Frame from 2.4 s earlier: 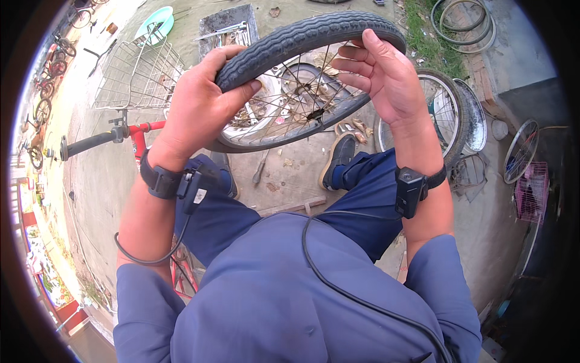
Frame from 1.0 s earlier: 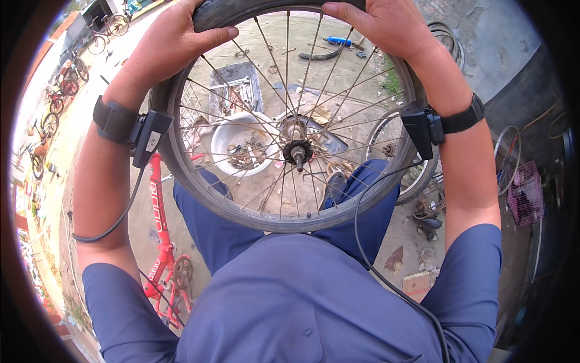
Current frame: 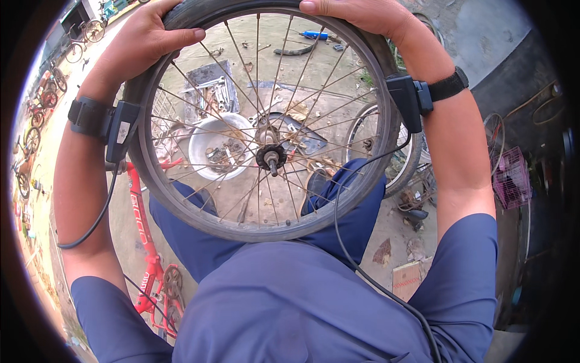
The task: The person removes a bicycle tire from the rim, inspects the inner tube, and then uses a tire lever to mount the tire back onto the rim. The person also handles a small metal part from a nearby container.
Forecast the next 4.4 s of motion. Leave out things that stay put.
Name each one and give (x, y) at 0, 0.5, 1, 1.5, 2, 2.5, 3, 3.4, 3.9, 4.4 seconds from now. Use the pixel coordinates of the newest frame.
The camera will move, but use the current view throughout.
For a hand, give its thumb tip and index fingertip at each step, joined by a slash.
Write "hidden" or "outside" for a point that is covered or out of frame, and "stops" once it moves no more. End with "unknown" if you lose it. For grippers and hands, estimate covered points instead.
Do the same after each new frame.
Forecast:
spoked bicycle wheel with black tire: (263, 116) (263, 118) (271, 124) (275, 126) (280, 129) (282, 125) (263, 110) (268, 132) (282, 138) (284, 139)
left hand: (200, 36)/(192, 14) (201, 39)/(197, 10) (186, 72)/(178, 49) (202, 58)/(202, 42) (199, 58)/(200, 79) (200, 54)/(205, 71) (213, 59)/(202, 61) (245, 104)/(230, 88) (211, 125)/(207, 127) (248, 219)/(247, 213)
right hand: (299, 6)/outside (304, 6)/(308, 1) (311, 12)/(305, 2) (294, 29)/outside (305, 41)/(307, 13) (310, 40)/(317, 9) (303, 56)/(304, 26) (307, 108)/(302, 87) (321, 120)/(322, 106) (324, 124)/(324, 112)

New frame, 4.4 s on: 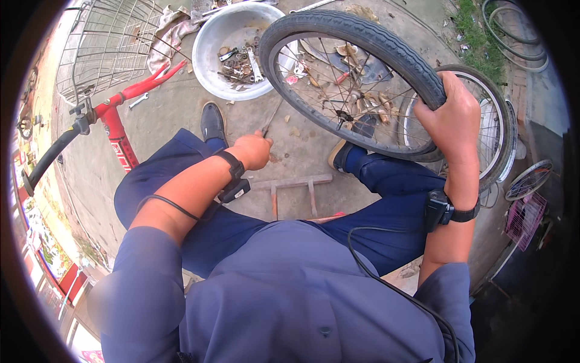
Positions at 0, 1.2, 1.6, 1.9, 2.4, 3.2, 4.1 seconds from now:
spoked bicycle wheel with black tire: (352, 86) (359, 58) (359, 59) (359, 56) (373, 74) (365, 82) (349, 94)
wooden-handled screwdriver (tire lever): (268, 127) (266, 131) (261, 152) (271, 163) (297, 144) (350, 105) (330, 124)
left hand: (266, 158)/(265, 146) (260, 154)/(262, 144) (268, 150)/(267, 147) (277, 162)/(282, 155) (307, 148)/(308, 101) (358, 102)/(361, 101) (348, 126)/(353, 123)
right hand: (426, 97)/(435, 81) (431, 70)/(436, 54) (430, 75)/(436, 54) (430, 71)/(432, 51) (408, 68)/(422, 54) (398, 73)/(405, 54) (404, 126)/(408, 104)

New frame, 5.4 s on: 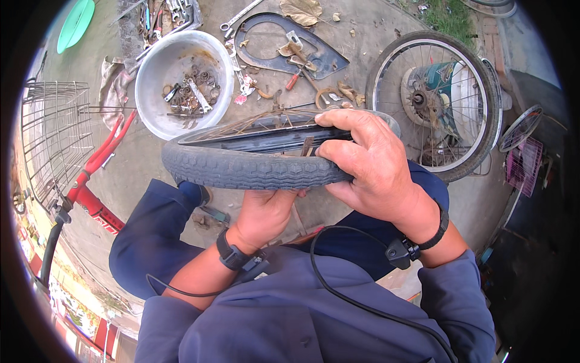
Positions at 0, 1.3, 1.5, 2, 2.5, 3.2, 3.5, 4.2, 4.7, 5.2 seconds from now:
spoked bicycle wheel with black tire: (279, 151) (263, 151) (263, 148) (260, 148) (246, 191) (243, 171) (228, 182) (211, 204) (209, 218) (207, 205)
wooden-handled screwdriver (tire lever): (304, 154) (260, 194) (257, 183) (248, 208) (239, 219) (241, 213) (231, 217) (217, 249) (207, 255) (208, 256)
left hand: (299, 176)/(305, 170) (256, 166)/(272, 181) (254, 191)/(263, 200) (251, 218)/(261, 226) (242, 238)/(238, 209) (241, 234)/(244, 211) (232, 238)/(238, 223) (219, 269)/(224, 253) (212, 272)/(217, 256) (215, 269)/(218, 251)
right hand: (329, 171)/(325, 148) (286, 151)/(277, 127) (281, 137)/(277, 118) (268, 134)/(269, 117) (259, 150)/(262, 133) (273, 144)/(278, 125) (259, 163)/(259, 148) (242, 190)/(240, 178) (212, 219)/(228, 173) (184, 192)/(192, 169)

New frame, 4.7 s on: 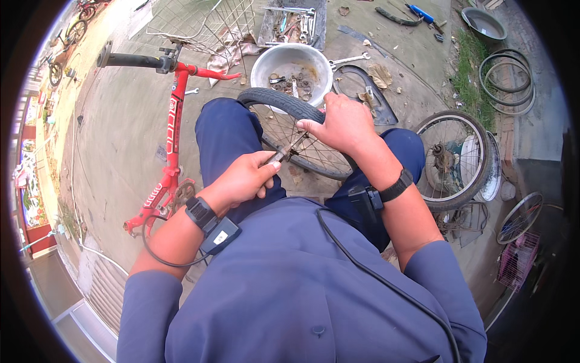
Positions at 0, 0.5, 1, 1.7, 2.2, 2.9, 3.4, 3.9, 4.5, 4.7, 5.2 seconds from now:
spoked bicycle wheel with black tire: (297, 134) (294, 133) (292, 133) (306, 127) (302, 125) (300, 126) (300, 126) (303, 125) (319, 107) (324, 108) (323, 113)
wooden-handled screwdriver (tire lever): (282, 153) (281, 156) (286, 154) (279, 131) (272, 122) (280, 125) (284, 136) (282, 137) (306, 107) (308, 115) (304, 114)
left hand: (279, 165)/(282, 165) (282, 164)/(285, 162) (286, 164)/(289, 162) (279, 137)/(282, 142) (270, 132)/(271, 128) (289, 114)/(293, 117) (292, 120)/(288, 93) (313, 121)/(322, 100) (309, 121)/(295, 110) (313, 134)/(308, 125) (305, 134)/(302, 123)
right hand: (304, 131)/(329, 113) (291, 111)/(303, 104) (288, 117)/(301, 98) (335, 123)/(343, 104) (332, 119)/(337, 109) (331, 120)/(334, 108) (331, 122)/(334, 111) (325, 124)/(332, 113) (350, 102)/(355, 90) (354, 100)/(360, 91) (354, 108)/(359, 92)

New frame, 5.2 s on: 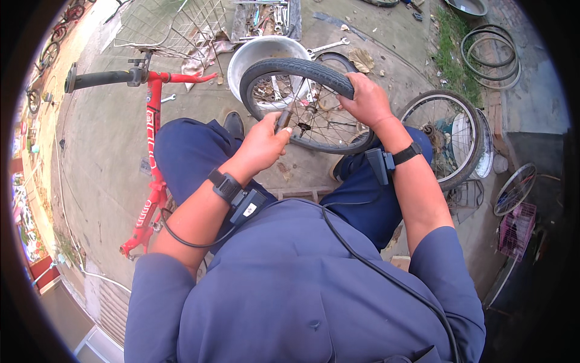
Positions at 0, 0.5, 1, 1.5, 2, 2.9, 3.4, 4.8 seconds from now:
spoked bicycle wheel with black tire: (308, 106) (306, 103) (303, 100) (316, 60) (325, 51) (308, 97) (285, 114) (274, 110)
wooden-handled screwdriver (tire lever): (288, 111) (293, 113) (299, 111) (325, 78) (383, 33) (311, 113) (283, 129) (259, 109)
left hand: (292, 131)/(287, 120) (298, 83)/(303, 91) (309, 81)/(316, 89) (336, 42)/(350, 46) outside (323, 95)/(333, 101) (292, 124)/(294, 134) (262, 114)/(268, 111)
right hand: (340, 98)/(343, 81) (330, 93)/(338, 80) (322, 91)/(330, 76) (369, 36)/(369, 13) outside (347, 101)/(360, 79) (322, 134)/(328, 114) (292, 153)/(294, 115)

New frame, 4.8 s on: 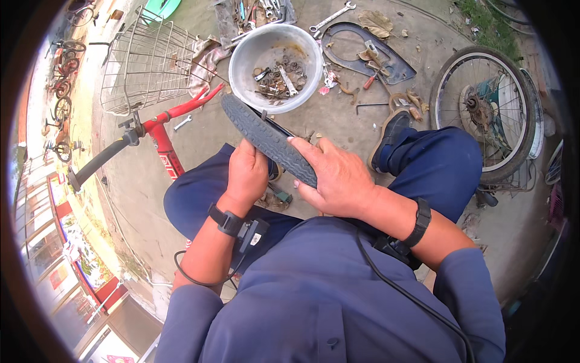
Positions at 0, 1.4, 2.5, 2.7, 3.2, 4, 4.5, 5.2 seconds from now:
spoked bicycle wheel with black tire: (270, 141) (324, 128) (320, 132) (328, 135) (333, 137) (315, 151) stops
wooden-handled screwdriver (tire lever): (258, 136) (336, 125) (315, 134) (312, 166) (329, 161) (294, 115) (288, 114) (306, 105)
left hand: (263, 141)/(269, 134) (344, 120)/(341, 117) (320, 135)/(323, 122) (313, 144)/(323, 142) (331, 172)/(336, 162) (305, 128)/(297, 104) (303, 130)/(287, 113) (302, 121)/(290, 102)
right hand: (302, 184)/(295, 140) (357, 115)/(365, 103) (356, 119)/(365, 103) (362, 119)/(375, 104) (367, 119)/(377, 106) (344, 137)/(346, 111) (336, 140)/(339, 115) (329, 133)/(338, 114)

